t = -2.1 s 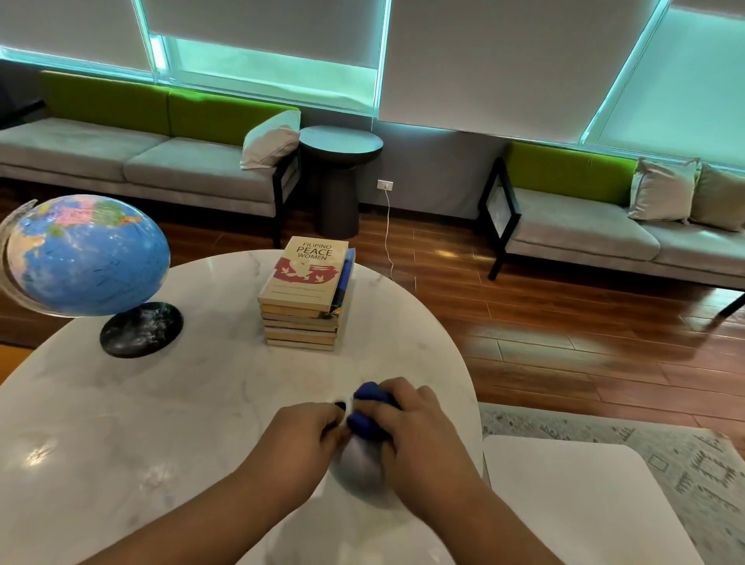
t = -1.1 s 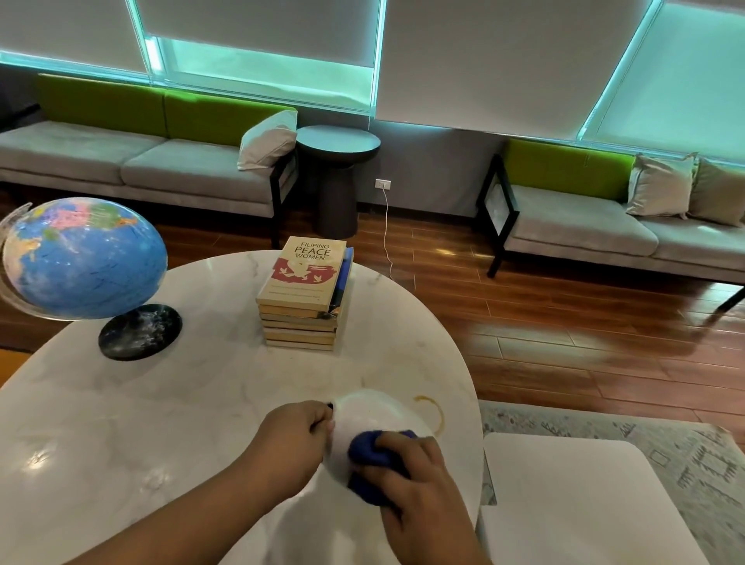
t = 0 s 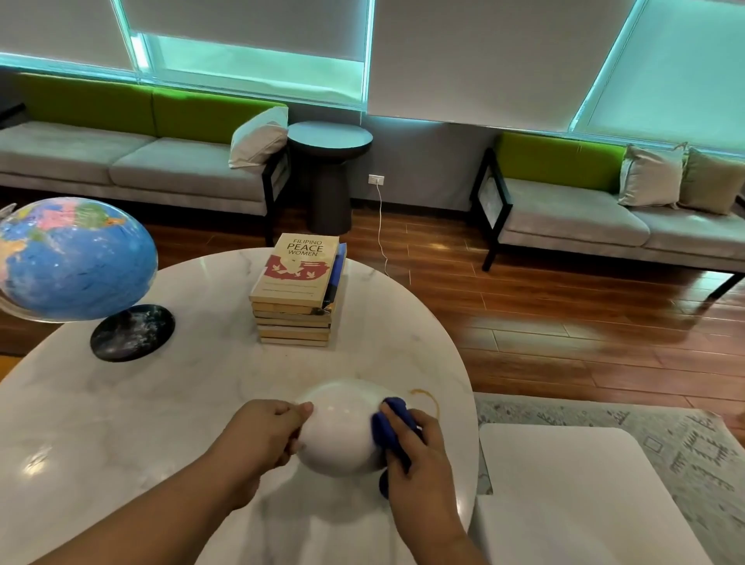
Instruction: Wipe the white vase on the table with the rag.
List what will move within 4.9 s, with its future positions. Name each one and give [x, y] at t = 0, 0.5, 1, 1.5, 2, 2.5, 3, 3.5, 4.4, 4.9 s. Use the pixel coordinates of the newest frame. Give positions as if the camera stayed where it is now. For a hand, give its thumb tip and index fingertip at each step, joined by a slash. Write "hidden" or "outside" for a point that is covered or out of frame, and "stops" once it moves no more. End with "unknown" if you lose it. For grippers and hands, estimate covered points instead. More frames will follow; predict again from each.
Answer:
blue rag: [392, 431] [380, 438] [383, 433] [407, 437] [371, 452] [367, 444] [414, 459] [392, 435] [409, 441] [394, 445]
left hand: [307, 407]/[306, 434] [295, 417]/[298, 428] [293, 432]/[297, 440] [286, 434]/[290, 438] [291, 425]/[294, 437] [293, 434]/[280, 459] [283, 460]/[283, 469] [282, 451]/[277, 465] [290, 443]/[279, 459] [317, 428]/[297, 449]
right hand: [384, 443]/[375, 405] [370, 458]/[360, 422] [375, 445]/[358, 415] [413, 456]/[388, 426] [378, 471]/[355, 448] [375, 466]/[349, 430] [416, 442]/[404, 413] [399, 443]/[381, 409] [418, 446]/[395, 409] [389, 452]/[385, 407]

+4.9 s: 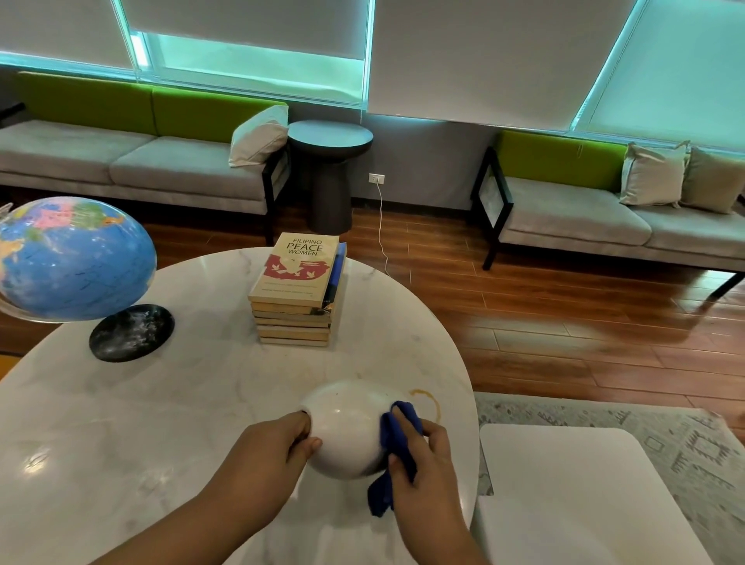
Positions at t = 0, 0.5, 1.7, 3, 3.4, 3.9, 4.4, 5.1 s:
blue rag: [395, 447] [362, 449] [390, 417] [415, 453] [420, 462] [419, 465] [405, 445] [409, 465]
left hand: [317, 430]/[297, 451] [322, 427]/[305, 449] [337, 437]/[316, 451] [305, 457]/[282, 468] [302, 458]/[281, 467] [302, 456]/[285, 467] [300, 428]/[297, 450] [296, 431]/[288, 461]
right hand: [389, 454]/[385, 409] [371, 484]/[342, 431] [394, 441]/[366, 397] [411, 446]/[406, 414] [419, 449]/[414, 416] [423, 446]/[414, 413] [406, 441]/[393, 411] [409, 467]/[393, 428]

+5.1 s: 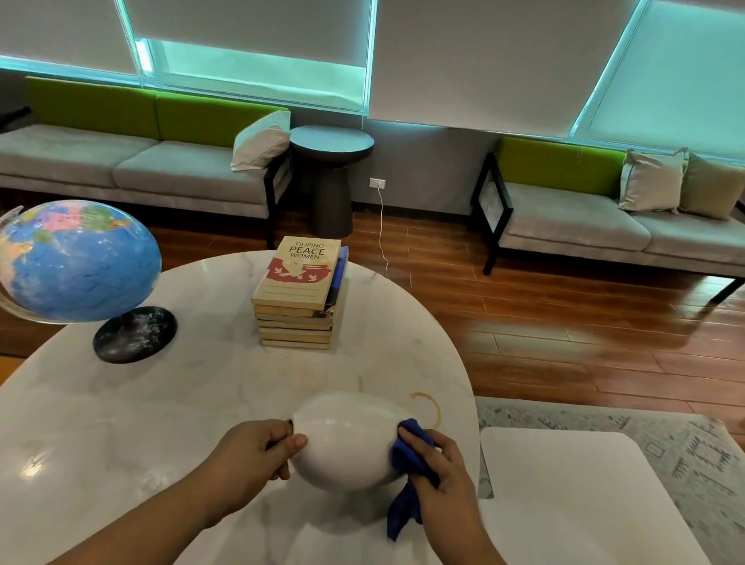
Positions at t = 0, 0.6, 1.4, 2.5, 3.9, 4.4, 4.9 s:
white ceramic vase: [349, 440] [347, 441] [344, 437] [358, 428] [359, 433] [375, 417] [376, 416]
blue rag: [410, 466] [409, 458] [396, 449] [409, 443] [349, 404] [335, 434] [344, 426]
left hand: [298, 432]/[290, 461] [293, 434]/[282, 460] [298, 429]/[288, 454] [322, 410]/[316, 430] [338, 422]/[346, 434] [324, 408]/[332, 429] [319, 387]/[340, 424]
right hand: [410, 469]/[394, 429] [410, 463]/[394, 427] [396, 447]/[383, 419] [411, 435]/[397, 399] [347, 416]/[330, 377] [342, 468]/[318, 429] [354, 453]/[331, 413]

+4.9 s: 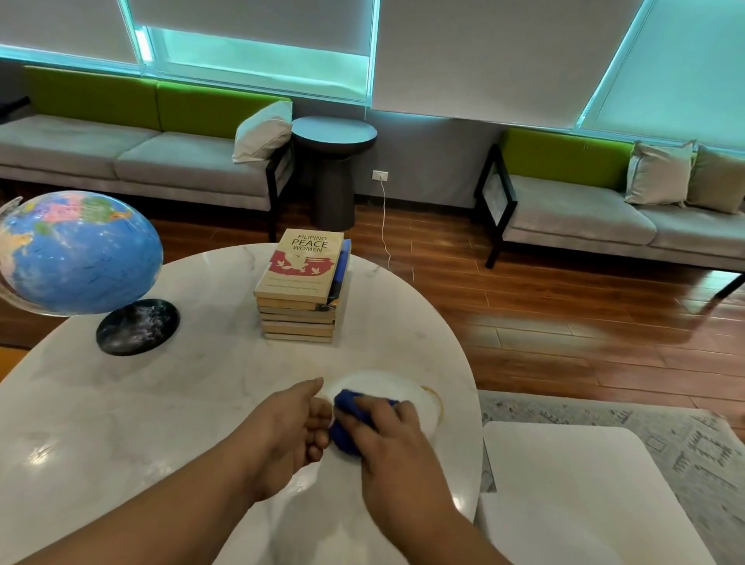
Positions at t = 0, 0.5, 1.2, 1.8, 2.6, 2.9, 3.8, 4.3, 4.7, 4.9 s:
white ceramic vase: [381, 410] [375, 411] [364, 416] [351, 432] [343, 438] [337, 441] [348, 434] [357, 434] [359, 436] [362, 438]
blue rag: [348, 421] [364, 438] [403, 427] [413, 450] [411, 456] [388, 450] [375, 427] [400, 428] [404, 430] [400, 421]
left hand: [322, 381]/[344, 418] [318, 389]/[349, 413] [312, 402]/[325, 415] [310, 426]/[282, 455] [285, 430]/[281, 444] [285, 433]/[282, 447] [313, 420]/[296, 444] [321, 417]/[305, 437] [329, 415]/[310, 434] [336, 417]/[317, 430]
right hand: [358, 447]/[335, 407] [359, 463]/[344, 435] [405, 439]/[386, 401] [412, 451]/[400, 413] [415, 460]/[401, 421] [388, 454]/[371, 421] [380, 444]/[354, 404] [394, 416]/[375, 386] [397, 411]/[378, 385] [394, 405]/[373, 380]

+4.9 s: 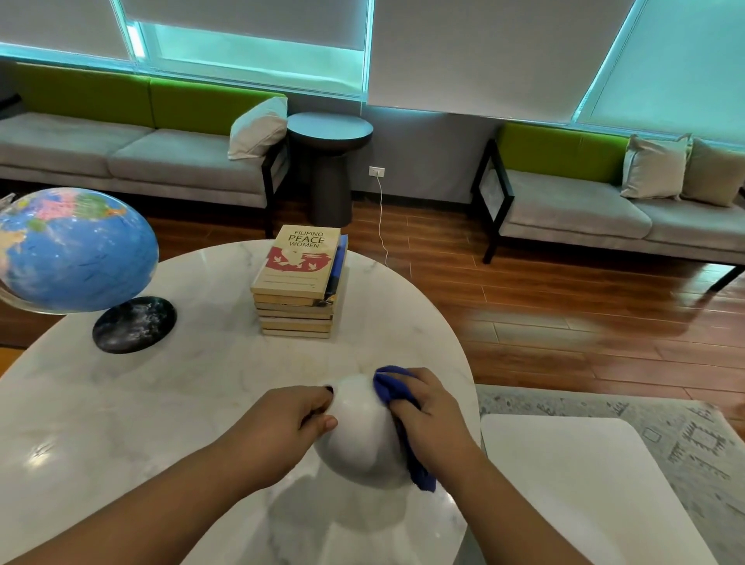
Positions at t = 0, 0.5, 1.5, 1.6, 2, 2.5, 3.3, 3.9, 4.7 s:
white ceramic vase: [361, 431] [363, 440] [354, 422] [348, 424] [358, 427] [361, 432] [344, 431] [355, 422] [353, 425]
blue rag: [398, 414] [362, 390] [394, 397] [353, 410] [422, 450] [427, 449] [388, 430] [351, 406] [367, 396]
left hand: [335, 411]/[316, 424] [345, 416]/[325, 426] [317, 396]/[314, 424] [312, 393]/[309, 423] [312, 409]/[297, 432] [317, 426]/[300, 450] [294, 432]/[293, 447] [327, 419]/[329, 424] [326, 398]/[329, 420]
right hand: [392, 398]/[371, 374] [371, 395]/[346, 374] [389, 409]/[374, 379] [361, 436]/[333, 401] [421, 439]/[416, 408] [422, 441]/[417, 409] [387, 433]/[368, 403] [363, 419]/[333, 387] [376, 417]/[348, 376]

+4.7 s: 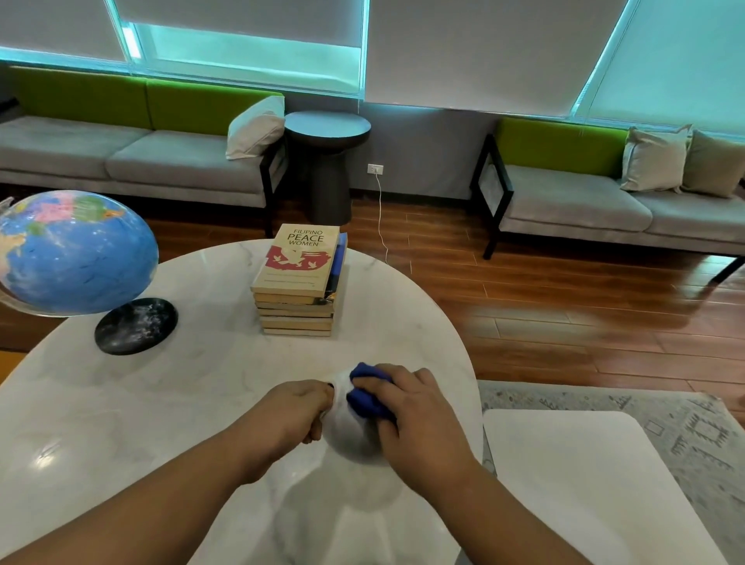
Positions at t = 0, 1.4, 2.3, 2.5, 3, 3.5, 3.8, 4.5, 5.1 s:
white ceramic vase: [355, 422] [372, 406] [333, 431] [343, 436] [334, 448] [329, 447] [325, 429] [350, 349] [362, 338]
blue rag: [368, 393] [353, 446] [367, 410] [418, 451] [408, 459] [401, 476] [374, 434] [399, 436] [385, 408]
left hand: [327, 395]/[331, 417] [310, 395]/[326, 404] [287, 426]/[289, 441] [275, 428]/[267, 445] [263, 441]/[267, 462] [258, 427]/[271, 440] [267, 413]/[274, 427] [350, 320]/[341, 313] [358, 351]/[362, 304]
right hand: [378, 413]/[349, 373] [354, 471]/[325, 449] [377, 429]/[352, 392] [414, 420]/[406, 405] [405, 428]/[400, 416] [406, 444]/[400, 432] [371, 432]/[371, 413] [399, 416]/[387, 403] [359, 385]/[396, 345]

